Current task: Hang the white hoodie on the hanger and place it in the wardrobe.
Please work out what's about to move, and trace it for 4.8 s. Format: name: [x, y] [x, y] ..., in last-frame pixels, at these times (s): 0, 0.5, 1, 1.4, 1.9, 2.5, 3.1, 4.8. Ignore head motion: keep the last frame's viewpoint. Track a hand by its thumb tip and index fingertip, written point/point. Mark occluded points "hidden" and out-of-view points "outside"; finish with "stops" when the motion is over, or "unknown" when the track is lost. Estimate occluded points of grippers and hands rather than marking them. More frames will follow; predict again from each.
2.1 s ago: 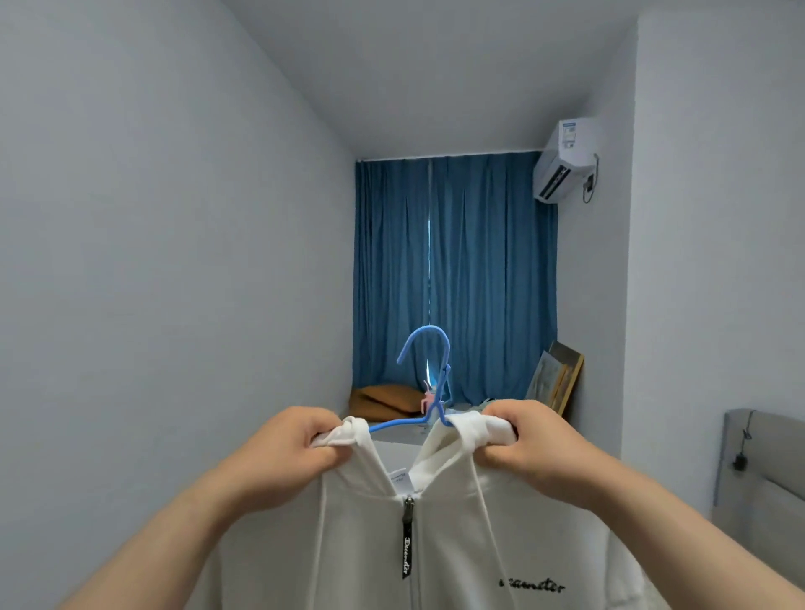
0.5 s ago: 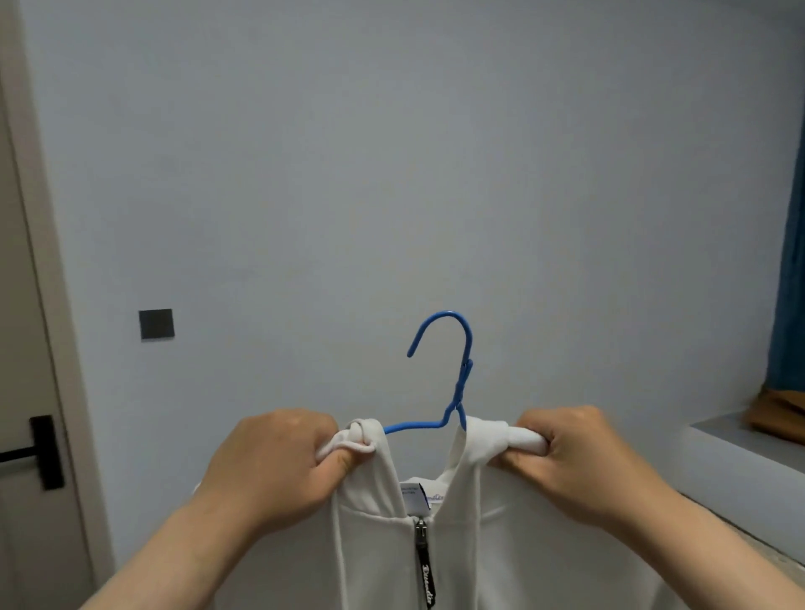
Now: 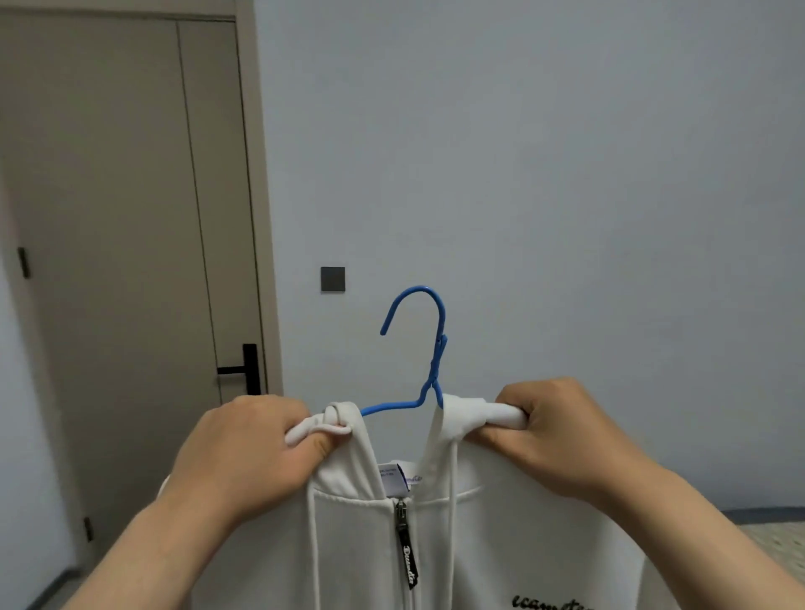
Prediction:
white zip hoodie on blue hanger: [409, 547] outside outside outside outside outside outside outside
left hand: [335, 427]/[276, 444] outside outside unknown
right hand: [466, 428]/[519, 440] [131, 483]/[221, 463] outside outside outside outside outside outside

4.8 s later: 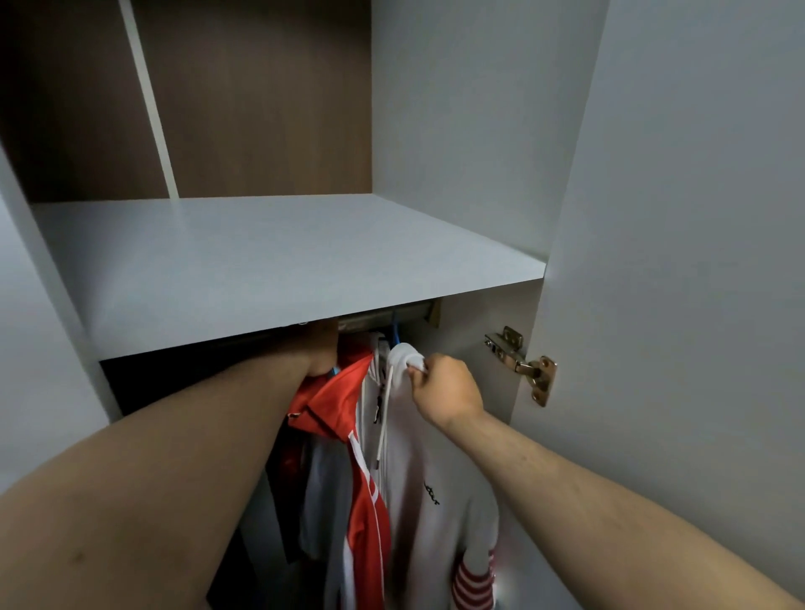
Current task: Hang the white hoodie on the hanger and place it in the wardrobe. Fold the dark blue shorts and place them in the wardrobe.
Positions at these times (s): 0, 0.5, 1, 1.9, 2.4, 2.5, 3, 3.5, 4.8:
white zip hoodie on blue hanger: [434, 491] [419, 507] [400, 496] [407, 505] [407, 505] [407, 505] [407, 505] [407, 505] hidden
red and white jacket on hanger: hidden hidden [352, 493] [347, 519] [347, 519] [347, 519] [347, 519] [347, 519] hidden
right hand: [415, 365]/[423, 382] [402, 391]/[404, 401] [421, 500]/[423, 461] outside/[418, 605] outside outside unknown

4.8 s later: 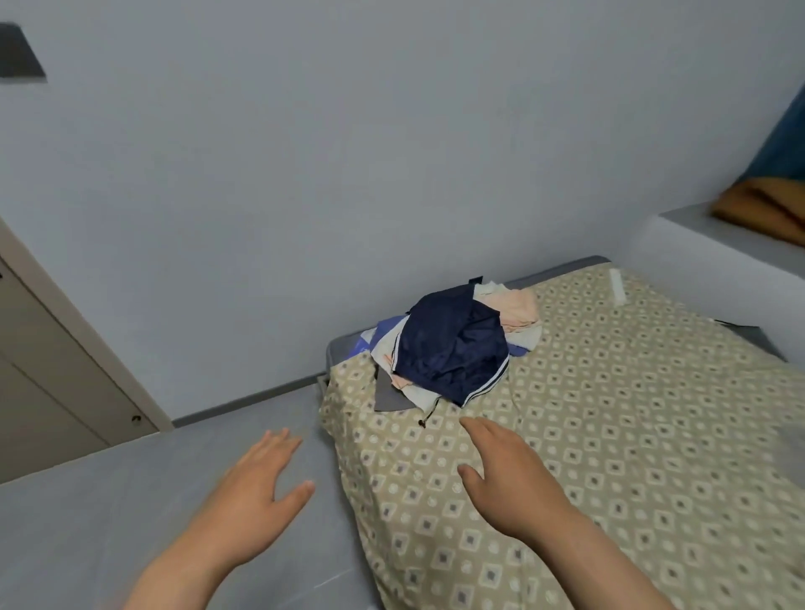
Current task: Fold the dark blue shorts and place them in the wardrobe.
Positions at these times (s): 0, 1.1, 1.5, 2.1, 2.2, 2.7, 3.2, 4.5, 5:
dark blue pants with white stripes: [453, 342] [453, 342] [453, 342] [454, 349] [451, 348] [441, 371] [442, 420] [516, 563] [505, 557]
left hand: [309, 472]/[296, 423] [356, 380]/[353, 363] [391, 395]/[383, 385] [410, 371]/[407, 359] [410, 371]/[407, 363] [408, 428]/[405, 414] [410, 493]/[420, 496] [510, 606]/[518, 589] [482, 584]/[475, 596]
right hand: [458, 459]/[458, 413] [446, 375]/[450, 353] [457, 393]/[450, 379] [459, 408]/[461, 396] [460, 406]/[462, 397] [470, 414]/[473, 415] [501, 445]/[499, 448] [594, 508]/[587, 509] [572, 480]/[586, 482]

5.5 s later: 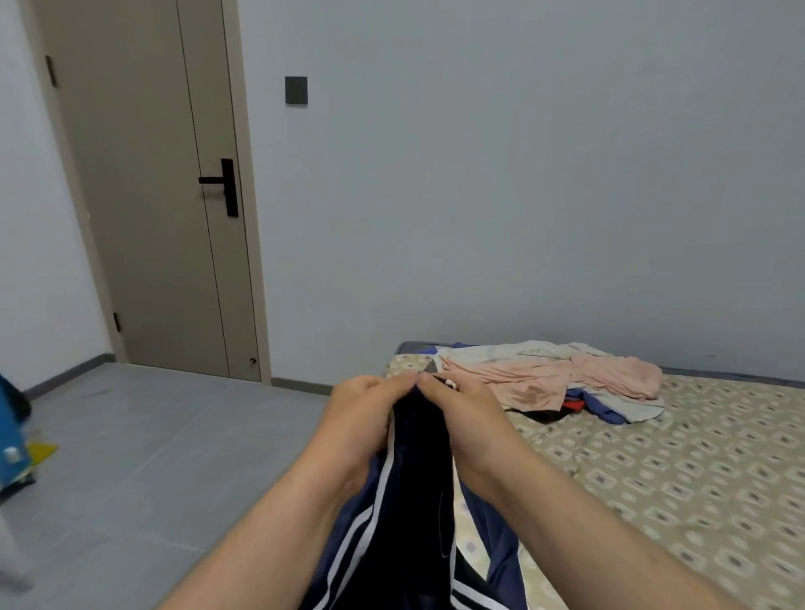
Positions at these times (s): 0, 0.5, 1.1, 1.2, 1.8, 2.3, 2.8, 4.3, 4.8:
dark blue pants with white stripes: [409, 522] [406, 518] [390, 507] [394, 504] [394, 434] [191, 363] [381, 475] [475, 571] [469, 571]
left hand: [412, 376]/[421, 394] [376, 409]/[365, 386] [384, 392]/[382, 384] [387, 385]/[386, 379] [335, 422]/[372, 430] outside/[96, 260] [359, 398]/[355, 423] [410, 533]/[386, 549] [308, 591]/[321, 587]
right hand: [417, 378]/[403, 384] [438, 389]/[418, 378] [414, 399]/[403, 386] [407, 381]/[400, 373] [416, 302]/[396, 301] [257, 231]/[247, 233] [458, 385]/[460, 381] [552, 527]/[551, 505] [339, 590]/[351, 533]

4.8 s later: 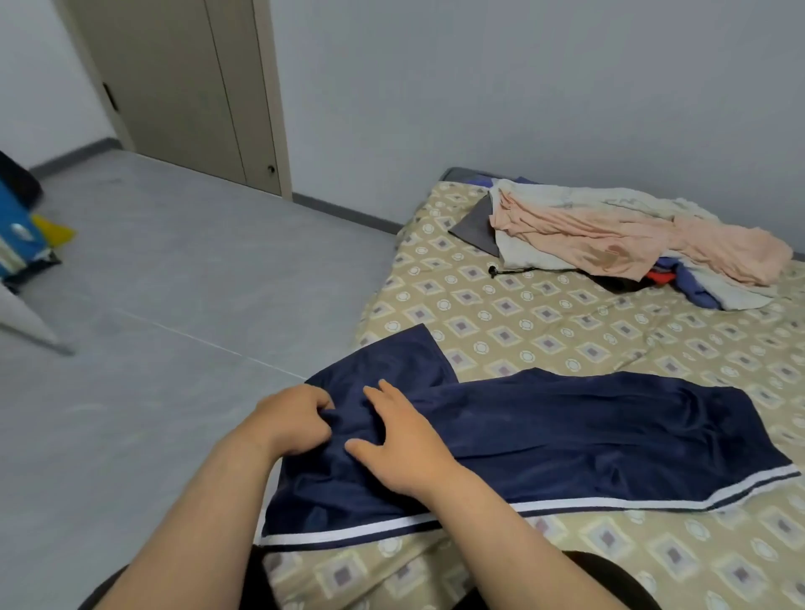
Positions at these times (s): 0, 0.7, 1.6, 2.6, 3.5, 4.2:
dark blue pants with white stripes: [503, 447] [476, 455] [488, 439] [493, 430] [524, 425] [517, 420]
left hand: [314, 430]/[329, 427] [317, 448]/[316, 439] [329, 422]/[304, 446] [255, 420]/[262, 421] [372, 451]/[405, 448] [406, 445]/[371, 463]
right hand: [347, 439]/[366, 381] [399, 409]/[394, 394] [412, 406]/[420, 370] [350, 441]/[349, 420] [365, 366]/[381, 364] [585, 411]/[580, 411]

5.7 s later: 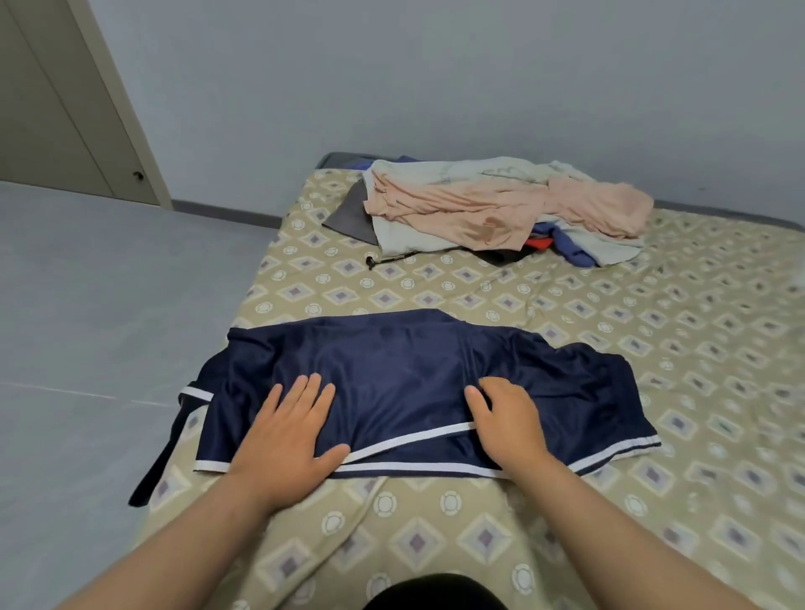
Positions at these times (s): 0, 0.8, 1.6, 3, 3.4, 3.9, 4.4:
dark blue pants with white stripes: [415, 396] [425, 391] [437, 394] [396, 445] [385, 446] [372, 441] [380, 437]
left hand: [344, 439]/[327, 378] [388, 398]/[366, 349] [201, 423]/[217, 414] [255, 479]/[234, 410] [243, 399]/[235, 404] [272, 465]/[252, 391] [236, 399]/[244, 386]
right hand: [466, 386]/[468, 385] [638, 419]/[624, 384] [303, 458]/[288, 399] [328, 401]/[329, 373] [290, 391]/[311, 392] [299, 377]/[311, 382] [377, 333]/[370, 341]

